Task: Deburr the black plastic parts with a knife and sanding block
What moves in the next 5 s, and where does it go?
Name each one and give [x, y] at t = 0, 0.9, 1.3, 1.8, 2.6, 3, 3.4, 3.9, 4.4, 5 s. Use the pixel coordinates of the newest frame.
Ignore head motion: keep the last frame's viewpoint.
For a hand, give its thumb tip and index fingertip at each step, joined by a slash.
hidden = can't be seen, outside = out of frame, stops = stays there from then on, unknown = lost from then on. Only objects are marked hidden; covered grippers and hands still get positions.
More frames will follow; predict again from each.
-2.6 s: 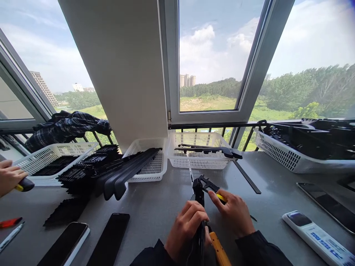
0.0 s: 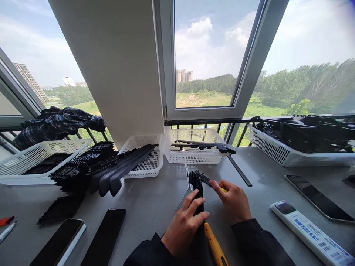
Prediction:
long black plastic part: [200, 228] [198, 229] [197, 228] [192, 222] [190, 223] [187, 222] [184, 220] [187, 220] [190, 223] [190, 222]
yellow and black utility knife: [221, 189] [219, 190] [218, 190] [213, 195] [210, 199] [207, 203] [204, 210] [208, 203] stops
left hand: [202, 218]/[209, 216] [199, 215]/[207, 214] [198, 214]/[206, 213] [188, 206]/[195, 204] [193, 206]/[186, 186] [189, 201]/[182, 182] [187, 199]/[181, 181] [189, 202]/[182, 182] [191, 205]/[188, 183] [192, 206]/[188, 182]
right hand: [210, 180]/[219, 195] [209, 181]/[218, 196] [208, 182]/[217, 196] [200, 187]/[211, 200] [195, 193]/[208, 205] [192, 200]/[207, 210] [190, 206]/[204, 217] [195, 196]/[210, 211] stops

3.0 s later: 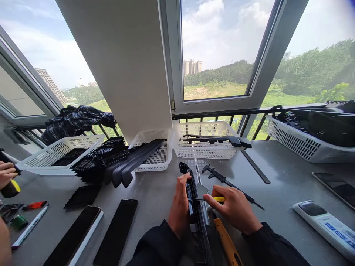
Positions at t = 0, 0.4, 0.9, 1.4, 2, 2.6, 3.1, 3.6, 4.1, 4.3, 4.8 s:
long black plastic part: [196, 216] [193, 214] [197, 214] [200, 217] [200, 216] [199, 218] [194, 217] [189, 218] [191, 214] [195, 216] [203, 218]
yellow and black utility knife: [218, 199] [215, 205] [219, 198] [216, 198] [216, 198] [218, 195] [216, 199] [215, 203] [210, 206] stops
left hand: [199, 196]/[191, 177] [197, 193]/[190, 176] [199, 196]/[191, 176] [201, 199]/[197, 177] [202, 200]/[198, 177] [199, 199]/[197, 177] [198, 195]/[189, 171] [189, 191]/[194, 181] [191, 191]/[193, 186] [189, 191]/[193, 188] [185, 192]/[192, 188]
right hand: [202, 194]/[217, 205] [199, 201]/[215, 212] [205, 190]/[221, 207] [203, 190]/[218, 208] [203, 189]/[218, 206] [205, 186]/[219, 202] [202, 192]/[219, 207] [200, 197]/[216, 209] [195, 201]/[212, 213] [194, 202]/[213, 214] [197, 199]/[213, 214]

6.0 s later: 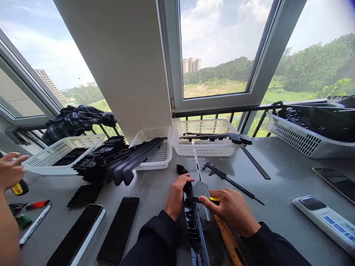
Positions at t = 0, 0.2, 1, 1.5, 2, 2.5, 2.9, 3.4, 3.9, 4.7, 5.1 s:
yellow and black utility knife: [214, 199] [214, 198] [214, 201] [213, 209] [213, 215] [217, 213] [214, 215] [213, 219] [212, 219] [212, 224] [211, 219]
right hand: [198, 195]/[217, 208] [199, 194]/[217, 207] [198, 198]/[219, 208] [196, 210]/[218, 214] [197, 214]/[220, 218] [200, 215]/[223, 218] [199, 214]/[221, 218] [196, 217]/[220, 221] [197, 224]/[218, 226] [196, 230]/[218, 229] [195, 222]/[218, 226]

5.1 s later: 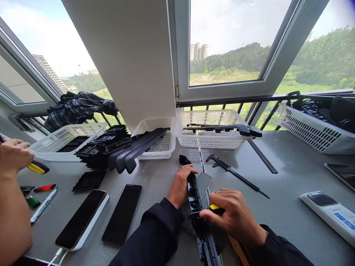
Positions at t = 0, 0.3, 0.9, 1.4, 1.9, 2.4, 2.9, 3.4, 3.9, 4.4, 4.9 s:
long black plastic part: [196, 208] [196, 207] [200, 207] [197, 206] [198, 205] [194, 194] [179, 179] [175, 182] [184, 162] [176, 152] [160, 174]
yellow and black utility knife: [215, 210] [216, 211] [218, 207] [211, 201] [218, 191] [227, 184] [220, 186] [206, 197] [218, 186] [227, 189] [227, 189]
left hand: [193, 178]/[201, 176] [192, 177]/[200, 175] [199, 181]/[205, 177] [191, 169]/[193, 164] [205, 185]/[203, 188] [196, 187]/[201, 182] [171, 159]/[167, 158] [155, 161]/[167, 163] [197, 173]/[190, 162] [203, 177]/[192, 160] [198, 177]/[187, 158]
right hand: [199, 212]/[221, 216] [200, 213]/[222, 217] [201, 207]/[222, 212] [197, 201]/[211, 209] [208, 188]/[213, 198] [216, 179]/[220, 192] [211, 184]/[211, 191] [202, 198]/[199, 200] [209, 182]/[210, 189] [220, 177]/[227, 195] [214, 180]/[223, 194]

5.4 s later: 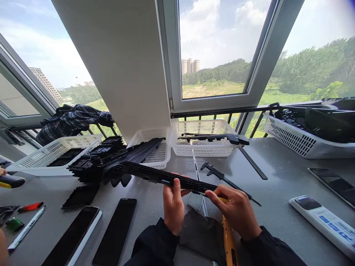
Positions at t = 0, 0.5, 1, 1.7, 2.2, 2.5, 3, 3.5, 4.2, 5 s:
long black plastic part: [165, 178] [168, 179] [167, 180] [166, 178] [162, 179] [176, 185] [178, 196] [176, 199] stops
yellow and black utility knife: [222, 199] [223, 199] [228, 195] [229, 196] [223, 195] [214, 194] [215, 201] [214, 201] [215, 199] [225, 193]
left hand: [177, 177]/[180, 177] [176, 177]/[177, 178] [178, 177]/[178, 177] [177, 175]/[177, 177] [175, 174]/[173, 178] [184, 179]/[187, 181] [194, 187]/[201, 203] [191, 186]/[200, 202] [194, 186]/[203, 203] [195, 185]/[201, 204]
right hand: [206, 191]/[216, 203] [207, 189]/[217, 201] [212, 184]/[223, 199] [213, 186]/[224, 199] [222, 187]/[213, 195] [212, 186]/[209, 200] [210, 191]/[213, 210] [208, 190]/[209, 209] [211, 187]/[210, 206] [223, 178]/[217, 195]

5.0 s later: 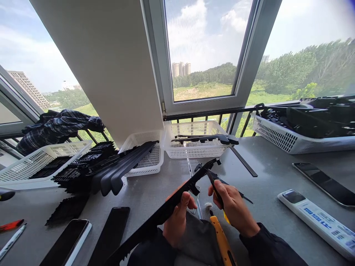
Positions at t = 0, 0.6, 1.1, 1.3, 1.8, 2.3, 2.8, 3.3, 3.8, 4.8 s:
long black plastic part: [169, 205] [169, 205] [169, 203] [169, 202] [169, 202] [171, 202] [168, 201] [166, 202] [168, 211] [168, 222]
yellow and black utility knife: [218, 194] [216, 194] [208, 203] [208, 202] [210, 202] [211, 200] [218, 195] [215, 195] [233, 191] [216, 205]
left hand: [187, 190]/[194, 208] [188, 189]/[195, 209] [184, 188]/[193, 208] [181, 188]/[192, 208] [181, 187]/[191, 209] [186, 189]/[193, 210] [184, 189]/[190, 197] [183, 186]/[187, 188] [197, 197]/[199, 196] [192, 194]/[208, 205]
right hand: [215, 179]/[210, 197] [213, 180]/[210, 198] [201, 191]/[205, 211] [201, 191]/[206, 211] [204, 188]/[205, 208] [206, 185]/[206, 205] [215, 176]/[209, 195] [211, 180]/[208, 199] [221, 172]/[222, 179] [206, 182]/[210, 209]

